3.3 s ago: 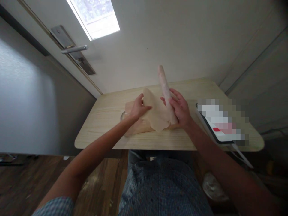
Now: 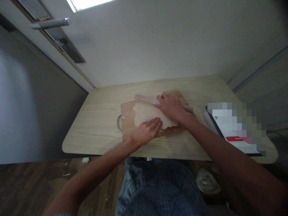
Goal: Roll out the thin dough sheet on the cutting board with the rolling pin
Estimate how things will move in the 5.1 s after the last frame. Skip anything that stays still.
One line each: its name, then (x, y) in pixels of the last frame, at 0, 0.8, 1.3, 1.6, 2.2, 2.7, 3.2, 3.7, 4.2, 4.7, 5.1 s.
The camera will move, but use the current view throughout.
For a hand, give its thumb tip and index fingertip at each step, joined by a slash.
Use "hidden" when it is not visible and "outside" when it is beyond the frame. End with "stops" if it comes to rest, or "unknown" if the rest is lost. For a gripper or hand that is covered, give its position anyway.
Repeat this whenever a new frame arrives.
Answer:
wooden rolling pin: (164, 103) (160, 115) (162, 108) (162, 109) (159, 119) (160, 119) (160, 108) (160, 118) (159, 126) (158, 115) (158, 107)
left hand: (158, 128)/(161, 123) (166, 140)/(162, 125) (166, 140)/(162, 126) (165, 142)/(162, 128) (149, 110)/(147, 103) (148, 116)/(148, 106) (146, 93)/(144, 93) (148, 114)/(147, 109) (148, 129)/(145, 117) (145, 107)/(143, 99) (143, 94)/(142, 94)
right hand: (156, 105)/(158, 101) (156, 117)/(155, 114) (154, 99)/(153, 91) (155, 101)/(154, 96) (156, 121)/(153, 112) (166, 115)/(164, 106) (161, 94)/(165, 84) (166, 113)/(165, 105) (169, 126)/(166, 115) (164, 105)/(163, 98) (161, 94)/(163, 86)

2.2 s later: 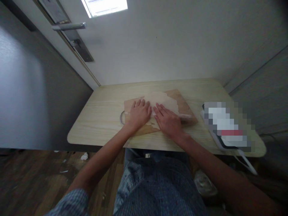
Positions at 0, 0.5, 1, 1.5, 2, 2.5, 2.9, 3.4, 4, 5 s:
wooden rolling pin: (160, 115) (160, 115) (160, 106) (160, 114) (159, 121) (158, 111) (159, 105) (158, 107) (157, 119) (160, 105)
left hand: (150, 106)/(149, 100) (149, 112)/(149, 103) (148, 91)/(146, 92) (150, 110)/(148, 105) (149, 123)/(146, 112) (147, 103)/(145, 96) (145, 92)/(144, 93) (144, 97)/(143, 100) (146, 117)/(144, 106) (148, 93)/(146, 89)
right hand: (156, 116)/(154, 108) (166, 111)/(164, 104) (162, 92)/(166, 84) (166, 109)/(165, 103) (168, 121)/(166, 111) (165, 102)/(163, 96) (162, 93)/(164, 86) (164, 96)/(164, 91) (165, 119)/(164, 111) (164, 94)/(166, 89)

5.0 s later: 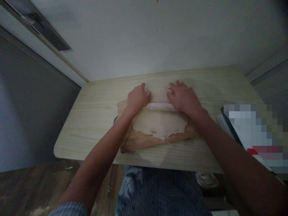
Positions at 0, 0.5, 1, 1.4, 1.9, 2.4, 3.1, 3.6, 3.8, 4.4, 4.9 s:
wooden rolling pin: (162, 107) (162, 110) (160, 124) (158, 119) (161, 116) (162, 116) (162, 114) (160, 122) (163, 125) (163, 116) (163, 107)
left hand: (147, 91)/(144, 85) (146, 97)/(144, 98) (145, 120)/(142, 109) (146, 112)/(145, 101) (144, 135)/(153, 131) (153, 132)/(153, 128) (150, 136)/(152, 133) (160, 148)/(154, 134) (160, 147)/(155, 134) (157, 145)/(154, 134) (157, 145)/(154, 134)
right hand: (168, 92)/(170, 85) (170, 99)/(171, 91) (168, 126)/(165, 114) (163, 124)/(162, 111) (165, 122)/(164, 113) (163, 122)/(161, 110) (164, 121)/(161, 109) (164, 127)/(159, 118) (153, 128)/(150, 118) (145, 106)/(145, 97) (151, 92)/(154, 86)

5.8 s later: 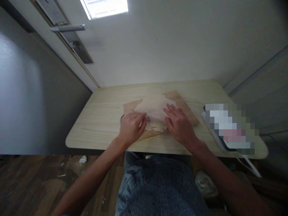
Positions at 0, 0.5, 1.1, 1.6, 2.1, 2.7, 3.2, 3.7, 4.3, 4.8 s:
wooden rolling pin: (159, 118) (159, 115) (160, 109) (160, 115) (159, 120) (159, 109) (158, 109) (158, 117) (159, 114) (160, 108)
left hand: (145, 119)/(146, 116) (145, 104)/(144, 101) (145, 95)/(144, 98) (145, 107)/(144, 106) (144, 118)/(142, 112) (143, 99)/(142, 101) (142, 99)/(142, 103) (149, 114)/(146, 110) (150, 106)/(149, 101) (148, 96)/(147, 96)
right hand: (167, 118)/(162, 110) (167, 108)/(167, 101) (166, 95)/(169, 89) (166, 109)/(166, 104) (168, 119)/(166, 111) (162, 96)/(164, 92) (163, 97)/(164, 94) (163, 115)/(164, 109) (163, 105)/(161, 100) (163, 94)/(162, 92)

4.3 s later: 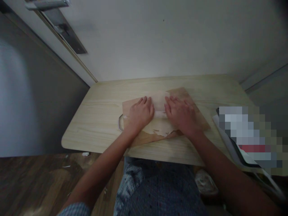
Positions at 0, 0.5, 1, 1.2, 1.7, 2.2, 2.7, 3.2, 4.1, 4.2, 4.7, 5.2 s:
wooden rolling pin: (162, 115) (163, 107) (162, 109) (161, 114) (161, 122) (161, 113) (161, 107) (161, 109) (160, 118) (160, 120) (159, 128) (160, 134)
left hand: (152, 105)/(151, 99) (150, 93)/(149, 93) (149, 97)/(148, 100) (151, 105)/(149, 104) (152, 122)/(149, 112) (151, 106)/(149, 101) (147, 92)/(146, 90) (147, 98)/(145, 98) (149, 114)/(143, 99) (148, 115)/(143, 101) (142, 122)/(144, 110) (144, 132)/(144, 117)
right hand: (167, 105)/(165, 99) (167, 92)/(166, 88) (167, 97)/(167, 93) (167, 106)/(165, 98) (160, 131)/(163, 113) (159, 114)/(162, 100) (163, 89)/(166, 85) (168, 97)/(170, 90) (171, 113)/(167, 103) (171, 114)/(168, 105) (173, 126)/(172, 113) (171, 138)/(171, 127)

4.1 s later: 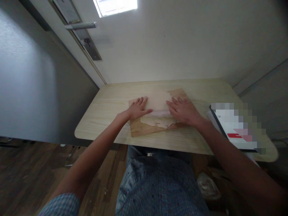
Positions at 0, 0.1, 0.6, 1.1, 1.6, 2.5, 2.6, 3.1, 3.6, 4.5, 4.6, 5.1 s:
wooden rolling pin: (162, 113) (161, 115) (160, 121) (161, 126) (161, 103) (148, 107) (149, 106) (157, 96) (156, 96) (160, 101) (161, 99) (162, 99)
left hand: (151, 110)/(147, 98) (151, 111)/(147, 99) (146, 116)/(148, 106) (147, 124)/(148, 111) (148, 132)/(152, 129) (152, 126)/(153, 124) (153, 126)/(153, 125) (157, 127)/(155, 128) (159, 128)/(157, 129) (162, 136)/(161, 125) (162, 136)/(161, 125) (166, 141)/(162, 127)
right hand: (170, 109)/(167, 101) (171, 109)/(168, 103) (172, 119)/(171, 109) (170, 129)/(171, 121) (167, 123)/(171, 120) (162, 125)/(164, 122) (162, 125)/(164, 121) (164, 123)/(167, 119) (163, 122)/(165, 119) (164, 124)/(165, 121) (167, 123)/(168, 120) (169, 120)/(170, 118)

